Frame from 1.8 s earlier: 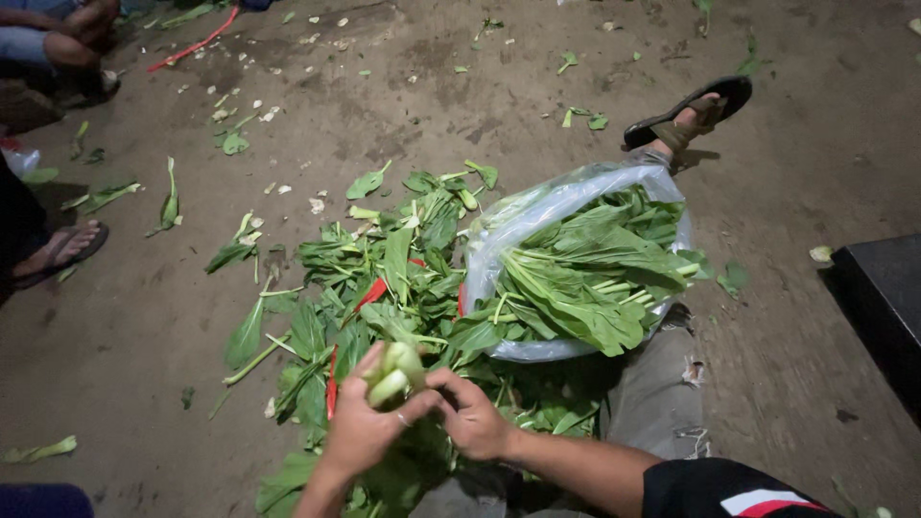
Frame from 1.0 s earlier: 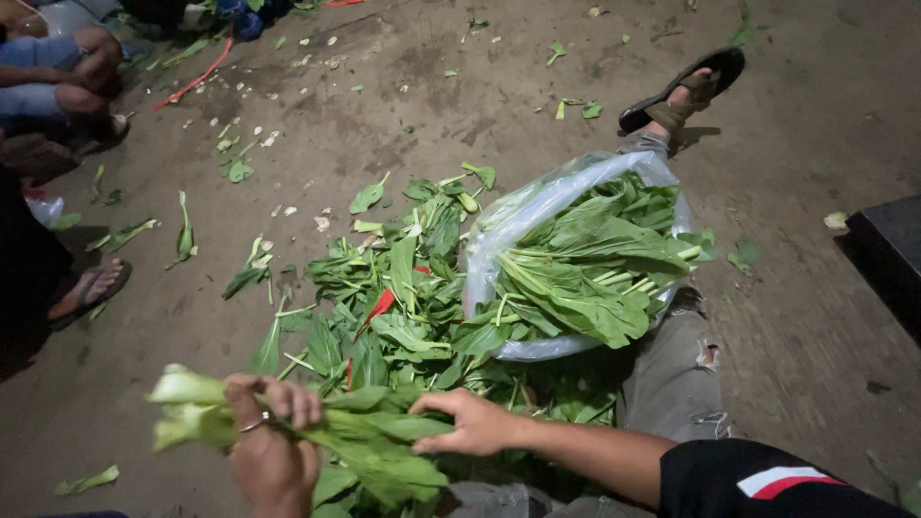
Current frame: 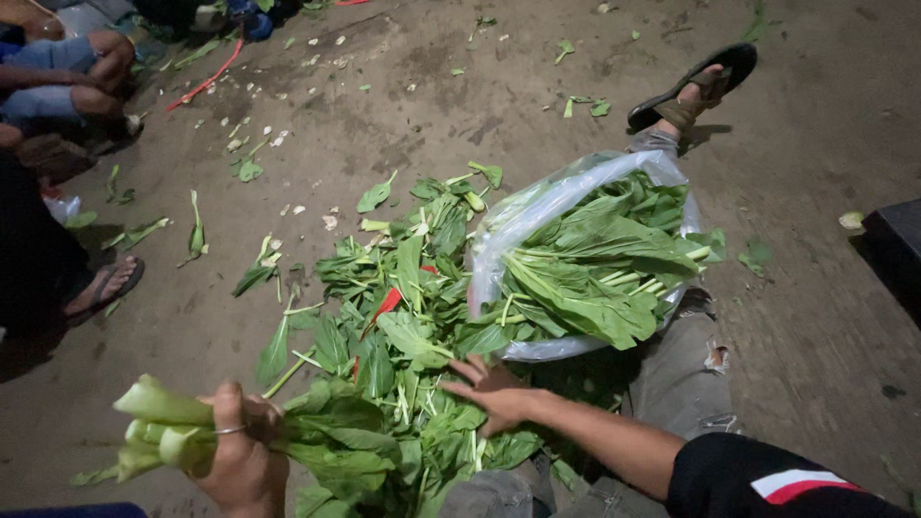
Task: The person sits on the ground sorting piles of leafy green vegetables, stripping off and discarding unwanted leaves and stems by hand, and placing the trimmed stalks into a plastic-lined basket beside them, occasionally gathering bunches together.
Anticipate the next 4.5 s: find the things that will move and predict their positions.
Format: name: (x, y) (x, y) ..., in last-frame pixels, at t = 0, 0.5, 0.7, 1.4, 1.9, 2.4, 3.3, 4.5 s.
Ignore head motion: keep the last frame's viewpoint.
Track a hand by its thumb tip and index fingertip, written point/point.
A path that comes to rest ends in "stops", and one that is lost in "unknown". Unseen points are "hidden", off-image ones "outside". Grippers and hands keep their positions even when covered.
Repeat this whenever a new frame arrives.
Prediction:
bunch of leafy green stalks: (259, 439) (269, 432) (271, 435) (283, 433) (283, 431) (259, 418) (317, 399) (305, 416)
red plastic strip: (389, 301) (389, 301) (389, 301) (389, 301) (359, 328) (361, 302) stops
left hand: (231, 389)/(232, 407) (247, 386)/(250, 403) (245, 388)/(249, 403) (267, 388)/(278, 410) (269, 382)/(278, 394) (266, 374)/(271, 390) (344, 377)/(332, 367) (311, 378)/(301, 385)
right hand: (483, 440)/(440, 384) (459, 444)/(430, 421) (457, 378)/(439, 354) (401, 387)/(375, 336) (418, 350)/(402, 328) (441, 341)/(430, 310) (474, 336)/(474, 319) (489, 357)/(497, 342)

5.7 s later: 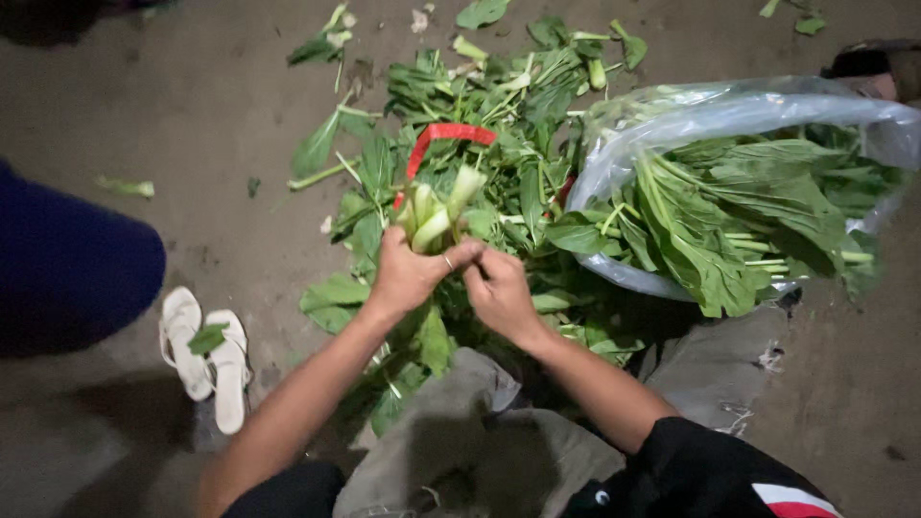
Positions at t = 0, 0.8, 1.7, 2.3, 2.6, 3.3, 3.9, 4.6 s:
bunch of leafy green stalks: (429, 245) (378, 249) (325, 230) (357, 237) (361, 234) (342, 226) (402, 208) (439, 229)
left hand: (467, 245)/(453, 223) (383, 202)/(389, 219) (342, 181)/(332, 196) (387, 204)/(367, 199) (387, 201)/(371, 196) (379, 202)/(363, 193) (440, 198)/(431, 179) (481, 222)/(475, 200)
right hand: (462, 262)/(455, 252) (426, 336)/(426, 278) (510, 243)/(512, 230) (488, 334)/(457, 272) (483, 271)/(469, 247) (534, 231)/(558, 202) (525, 300)/(515, 285) (479, 271)/(495, 223)

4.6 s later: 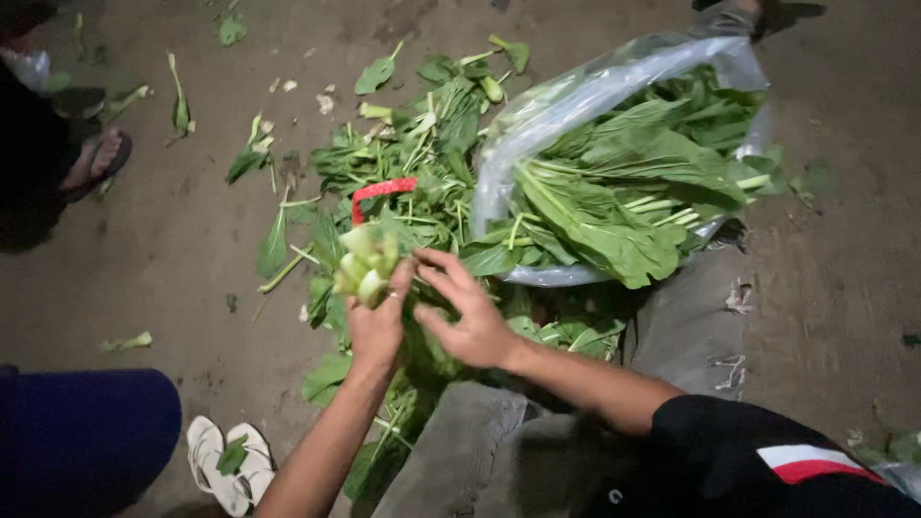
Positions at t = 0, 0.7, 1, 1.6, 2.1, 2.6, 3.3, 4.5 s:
bunch of leafy green stalks: (383, 288) (308, 249) (632, 151) (570, 127) (585, 93) (585, 93) (580, 118) (631, 129)
clear plastic bag of greens: (622, 165) (622, 165) (622, 165) (639, 136) (610, 101) (596, 108) (628, 125) (628, 125)
left hand: (410, 271)/(402, 251) (332, 249)/(319, 212) (675, 171)/(709, 109) (673, 126)/(675, 69) (514, 49)/(518, 13) (511, 126)/(504, 113) (447, 107)/(504, 107) (492, 239)/(442, 192)
right hand: (424, 316)/(419, 268) (577, 337)/(564, 311) (741, 221)/(739, 209) (784, 59)/(785, 66) outside outside (593, 142)/(595, 63) (526, 205)/(511, 171)

